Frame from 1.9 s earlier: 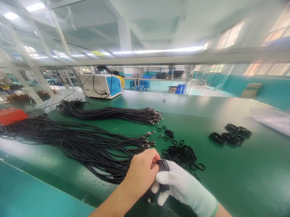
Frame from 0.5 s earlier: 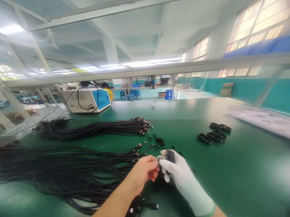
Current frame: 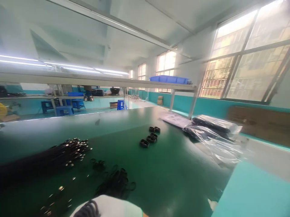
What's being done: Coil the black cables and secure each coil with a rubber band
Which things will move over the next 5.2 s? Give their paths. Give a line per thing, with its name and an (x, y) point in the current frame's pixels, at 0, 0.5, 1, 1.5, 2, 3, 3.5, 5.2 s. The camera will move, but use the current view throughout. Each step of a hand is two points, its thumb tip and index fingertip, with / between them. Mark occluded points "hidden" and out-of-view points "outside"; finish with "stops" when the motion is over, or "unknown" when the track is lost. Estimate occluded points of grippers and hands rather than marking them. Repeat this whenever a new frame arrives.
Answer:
black cable: (98, 207) (94, 212) outside outside outside outside outside hidden

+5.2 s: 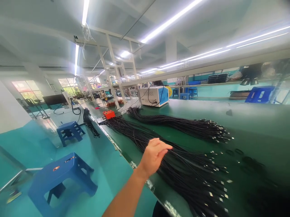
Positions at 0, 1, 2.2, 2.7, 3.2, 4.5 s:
black cable: (174, 153) outside outside outside outside outside
left hand: (168, 150)/(175, 150) (266, 183)/(283, 198) (280, 199)/(278, 208) (232, 162)/(232, 170) outside (232, 179)/(232, 186)

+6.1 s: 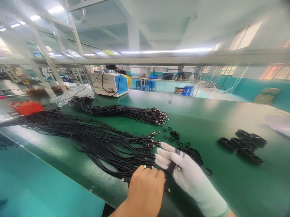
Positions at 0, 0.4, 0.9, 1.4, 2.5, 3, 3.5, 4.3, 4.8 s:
black cable: (173, 163) (161, 180) (165, 186) (162, 186) (169, 191) (177, 194) (170, 187) (171, 174) (173, 166)
left hand: (158, 175)/(159, 183) (161, 176)/(155, 169) (160, 168)/(158, 171) (156, 167)/(159, 169) (157, 181)/(168, 180) (170, 190)/(182, 187) (160, 179)/(174, 180) (166, 164)/(166, 158) (167, 183)/(167, 181)
right hand: (172, 153)/(164, 146) (160, 181)/(157, 175) (160, 178)/(151, 180) (162, 181)/(150, 186) unknown

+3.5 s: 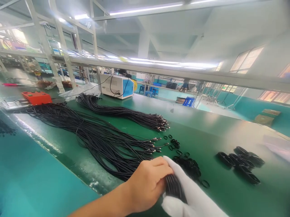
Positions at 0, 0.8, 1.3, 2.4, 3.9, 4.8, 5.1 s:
black cable: (174, 187) (174, 177) (175, 170) (198, 161) (192, 160) (198, 170) (200, 172)
black rubber band: hidden hidden hidden (164, 148) hidden (181, 177) (187, 165)
left hand: (164, 179)/(177, 182) (168, 168)/(168, 162) (167, 187)/(168, 184) (167, 153)/(168, 149) (169, 172)/(173, 174) (170, 173)/(171, 181) (183, 162)/(176, 157)
right hand: (177, 192)/(169, 172) (170, 176)/(164, 181) (171, 163)/(170, 173) (192, 156)/(185, 153) (188, 172)/(182, 156) (200, 185)/(187, 165) (207, 184)/(189, 165)

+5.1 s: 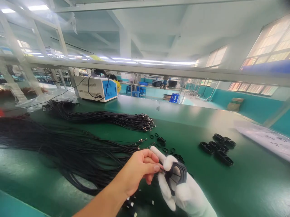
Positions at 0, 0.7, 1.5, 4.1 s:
black cable: (177, 176) (160, 171) (157, 169) (215, 147)
left hand: (161, 168)/(155, 162) (166, 166)/(165, 158) (149, 158)/(157, 157) (117, 151)/(125, 140)
right hand: (182, 190)/(167, 169) (168, 161)/(150, 165) (157, 175)/(149, 162) (143, 203)/outside

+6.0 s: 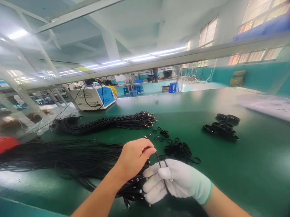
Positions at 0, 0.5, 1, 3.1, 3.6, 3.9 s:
black cable: (161, 169) (181, 147) (157, 167) (158, 175) (162, 166) (153, 185)
right hand: (162, 174)/(149, 177) (181, 140)/(176, 143) (164, 181)/(149, 178) (160, 165)/(150, 160) (156, 161)/(151, 156) (148, 180)/(146, 183)

